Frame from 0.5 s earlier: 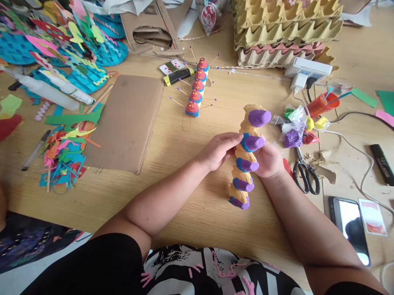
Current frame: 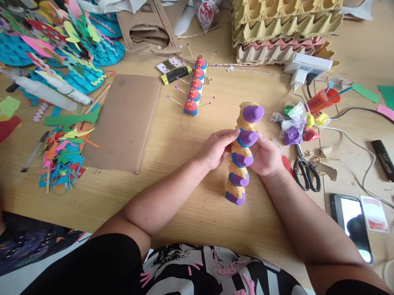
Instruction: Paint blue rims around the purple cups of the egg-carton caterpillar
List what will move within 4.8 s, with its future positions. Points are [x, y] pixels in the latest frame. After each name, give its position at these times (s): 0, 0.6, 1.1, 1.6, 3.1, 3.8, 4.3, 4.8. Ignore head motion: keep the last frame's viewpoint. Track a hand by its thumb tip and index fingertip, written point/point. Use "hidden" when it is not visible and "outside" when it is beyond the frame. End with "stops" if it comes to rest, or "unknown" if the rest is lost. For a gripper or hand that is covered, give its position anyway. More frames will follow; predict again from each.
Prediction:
purple and yellow egg-carton caterpillar: [243, 156] [252, 156] [254, 156] [255, 156] [254, 159] [245, 155] [246, 151] [245, 146]
thin blue stick tool: hidden hidden hidden hidden [274, 145] [271, 144] [276, 134] [282, 123]
left hand: [243, 124]/[239, 139] [248, 135]/[245, 137] [247, 132]/[247, 137] [247, 134]/[247, 136] [250, 137]/[250, 138] [233, 118]/[244, 134] [245, 129]/[244, 135] [239, 124]/[239, 130]
right hand: [254, 128]/[240, 134] [267, 126]/[246, 135] [257, 136]/[253, 144] [254, 136]/[255, 144] [258, 139]/[254, 145] [255, 138]/[249, 141] [257, 136]/[250, 137] [286, 118]/[284, 125]

